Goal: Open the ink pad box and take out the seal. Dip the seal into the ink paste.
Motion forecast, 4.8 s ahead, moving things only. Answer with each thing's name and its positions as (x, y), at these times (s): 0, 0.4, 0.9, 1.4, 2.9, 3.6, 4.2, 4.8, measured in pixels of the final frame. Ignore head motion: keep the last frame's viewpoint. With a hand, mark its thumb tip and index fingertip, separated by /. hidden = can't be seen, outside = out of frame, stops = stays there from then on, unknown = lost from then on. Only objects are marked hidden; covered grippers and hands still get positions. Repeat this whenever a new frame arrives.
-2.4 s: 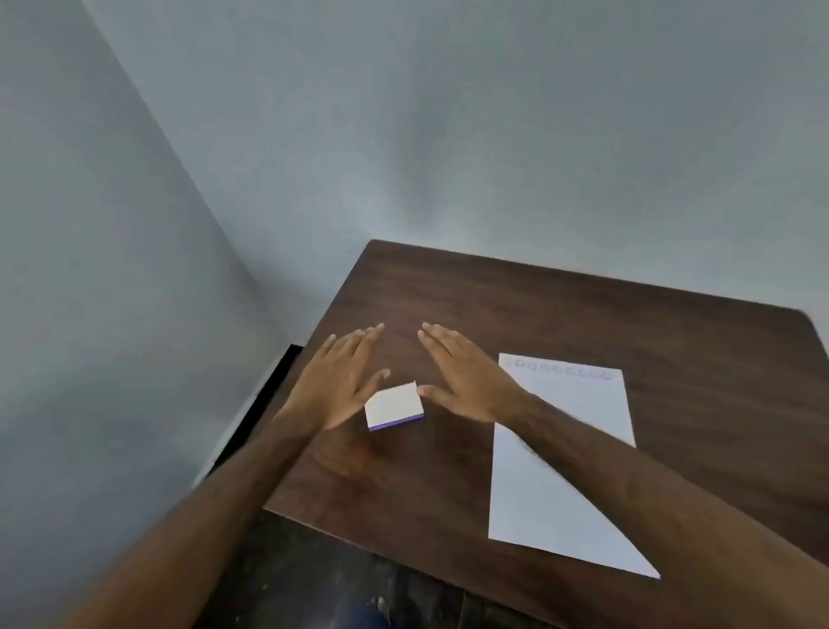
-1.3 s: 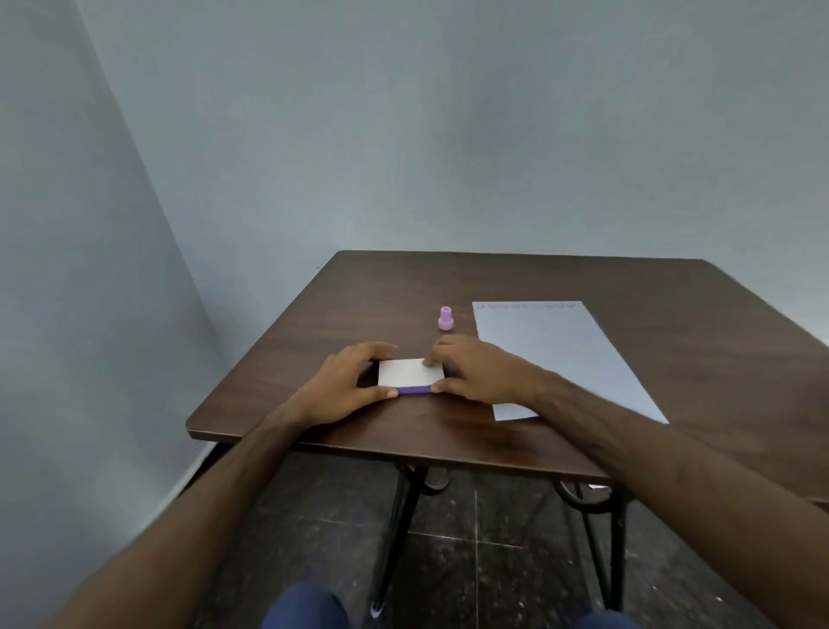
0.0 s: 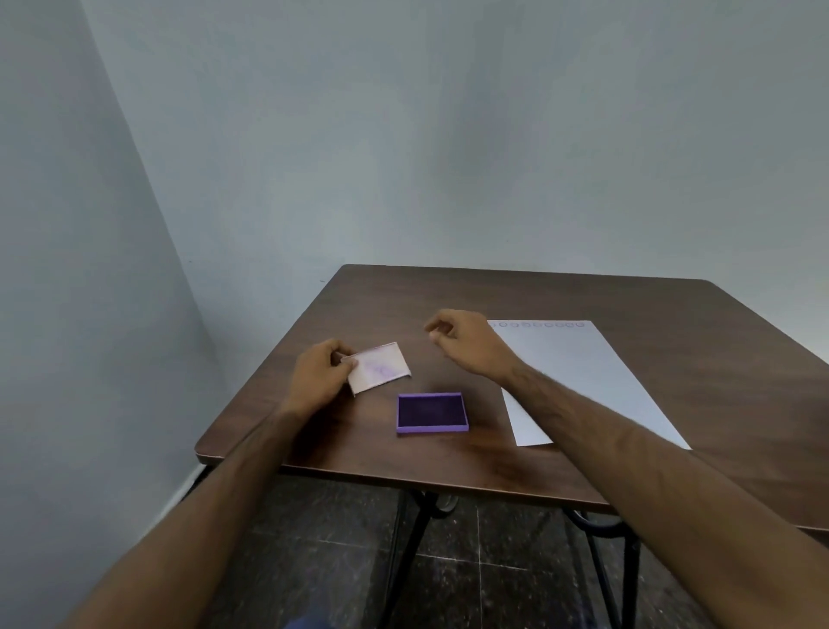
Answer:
small pink stamp: hidden (457, 339) (442, 334) (448, 356) (457, 343) (440, 398) stops
round pink stamp cap: hidden (457, 345) (436, 336) (437, 356) (423, 350) stops
left hand: (351, 360)/(351, 358) (346, 365)/(345, 365) (399, 346)/(401, 334) (437, 365)/(437, 344) (436, 423)/(427, 366) stops
right hand: (435, 331)/(427, 328) (455, 330)/(461, 316) (444, 327)/(444, 327) (448, 356)/(443, 351) (462, 341)/(452, 341) (438, 399)/(443, 394) (438, 402)/(443, 398) (442, 398)/(443, 400)

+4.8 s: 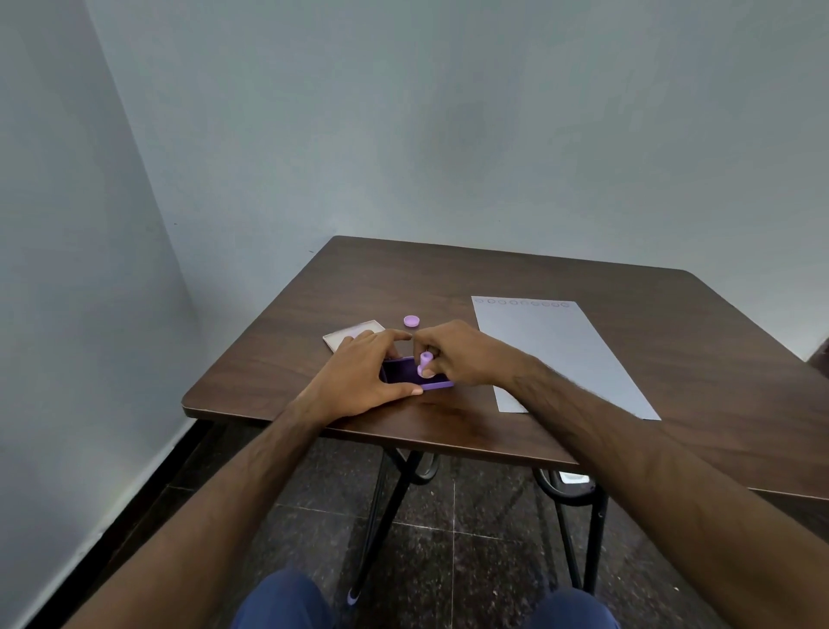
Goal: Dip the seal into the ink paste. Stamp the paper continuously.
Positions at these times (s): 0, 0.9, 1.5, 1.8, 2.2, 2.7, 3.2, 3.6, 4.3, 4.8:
purple ink pad: (416, 374) (416, 374) (416, 374) (416, 374) (402, 360) (419, 359) (387, 357) stops
small pink stamp: (426, 364) (426, 364) (425, 364) (425, 364) (467, 316) (526, 331) (608, 377) (507, 386) (525, 377) (489, 395)
white sheet of paper: (552, 351) (552, 351) (552, 351) (552, 351) (552, 351) (559, 361) (602, 392) (584, 403) stops
left hand: (422, 383)/(410, 336) (422, 382)/(408, 330) (421, 382)/(408, 329) (420, 384)/(408, 329) (408, 372)/(391, 319) (422, 368)/(429, 341) (474, 388)/(482, 370) (468, 398)/(481, 393) (466, 406)/(465, 402) (461, 406)/(460, 404)
right hand: (429, 365)/(430, 367) (427, 368)/(430, 365) (428, 370)/(431, 365) (421, 369)/(428, 364) (471, 318)/(464, 319) (533, 324)/(520, 341) (607, 365)/(604, 390) (514, 384)/(506, 382) (527, 372)/(510, 373) (480, 394)/(488, 393)

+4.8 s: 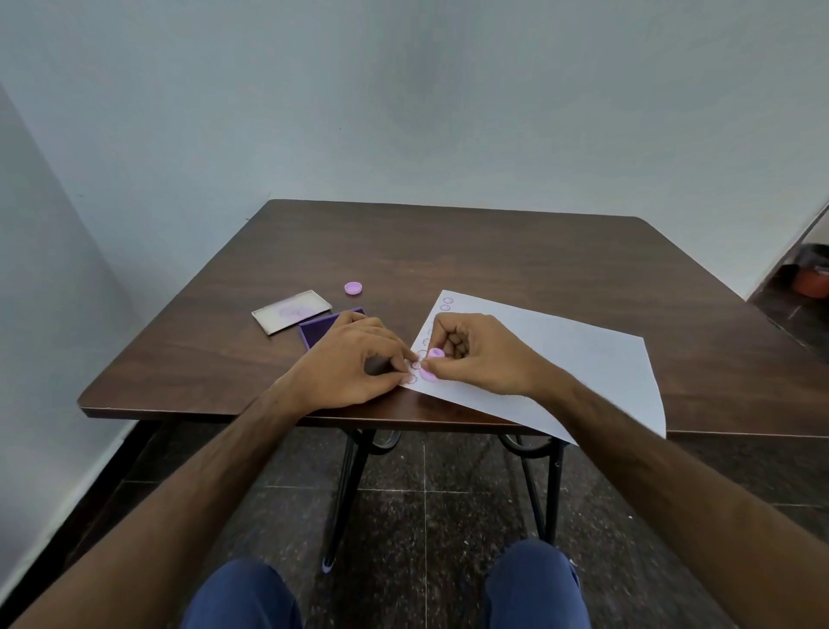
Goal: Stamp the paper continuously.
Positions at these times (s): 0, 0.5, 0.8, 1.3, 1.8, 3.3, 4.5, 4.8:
small pink stamp: (433, 362) (430, 372) (429, 373) (428, 376) (427, 375) (428, 376) (466, 306) (466, 313)
right hand: (422, 362)/(432, 359) (419, 372)/(429, 369) (416, 370)/(427, 368) (413, 374)/(428, 370) (412, 381)/(428, 372) (412, 390)/(433, 375) (465, 293)/(471, 313) (464, 298)/(472, 318)

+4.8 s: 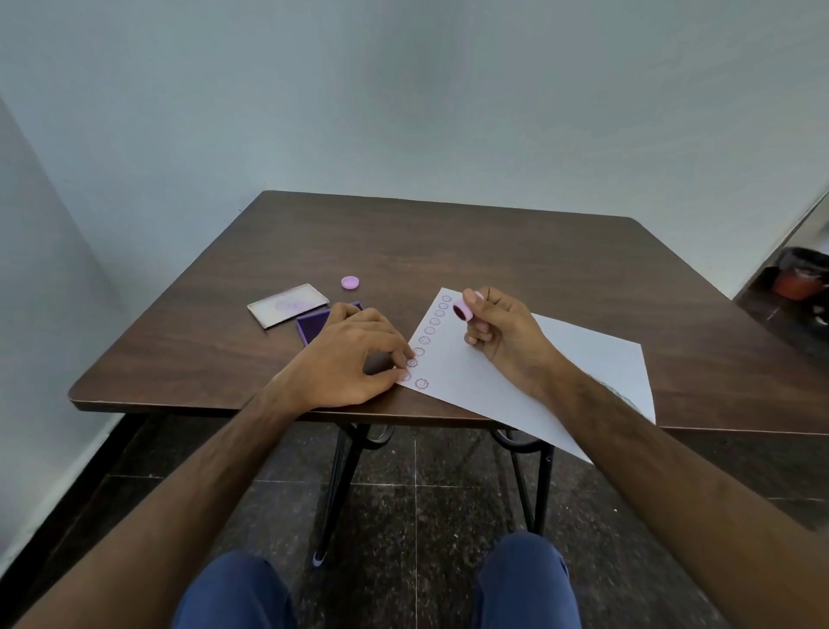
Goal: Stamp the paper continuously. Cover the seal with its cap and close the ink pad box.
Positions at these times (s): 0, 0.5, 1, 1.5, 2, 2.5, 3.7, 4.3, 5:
white ink pad lid: (288, 305) (288, 305) (288, 305) (288, 305) (288, 305) (288, 305) (288, 305) (283, 295) (326, 279)
small pink stamp: (465, 309) (464, 297) (444, 261) (457, 257) (417, 245) (411, 240) (382, 277) stops
round pink stamp cap: (350, 281) (350, 281) (350, 281) (371, 264) (401, 225) (407, 228) (382, 287) stops
left hand: (403, 371)/(404, 367) (346, 289)/(362, 281) (360, 279)/(349, 270) (381, 262)/(380, 262) (393, 219)/(398, 220) (397, 229)/(400, 226) (256, 311)/(235, 284) (275, 324)/(257, 300) (287, 306)/(296, 256)
right hand: (464, 294)/(471, 314) (462, 286)/(476, 305) (446, 263)/(441, 261) (462, 257)/(453, 255) (419, 250)/(421, 241) (409, 246)/(417, 243) (378, 279)/(382, 272) (316, 280)/(311, 271) (360, 256)/(356, 257)

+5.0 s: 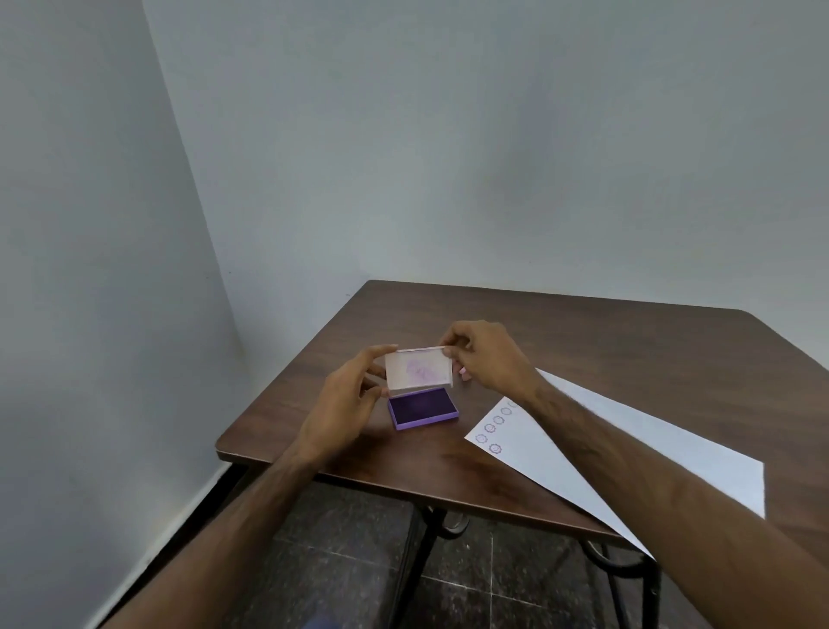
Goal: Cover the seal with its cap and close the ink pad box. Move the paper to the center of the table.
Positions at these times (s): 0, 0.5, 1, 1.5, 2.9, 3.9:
white ink pad lid: (418, 370) (419, 390) (420, 373) (424, 383) (423, 389) (422, 379)
white sheet of paper: (604, 454) (604, 454) (604, 454) (604, 454) (604, 454) (588, 429)
left hand: (382, 388)/(394, 346) (377, 396)/(389, 377) (385, 387)/(391, 374) (385, 391)/(395, 380) (410, 423)/(406, 390) (526, 420)/(520, 395)
right hand: (447, 347)/(443, 348) (446, 367)/(437, 370) (446, 363)/(442, 360) (453, 373)/(448, 372) (456, 406)/(440, 394) (573, 415)/(574, 374)

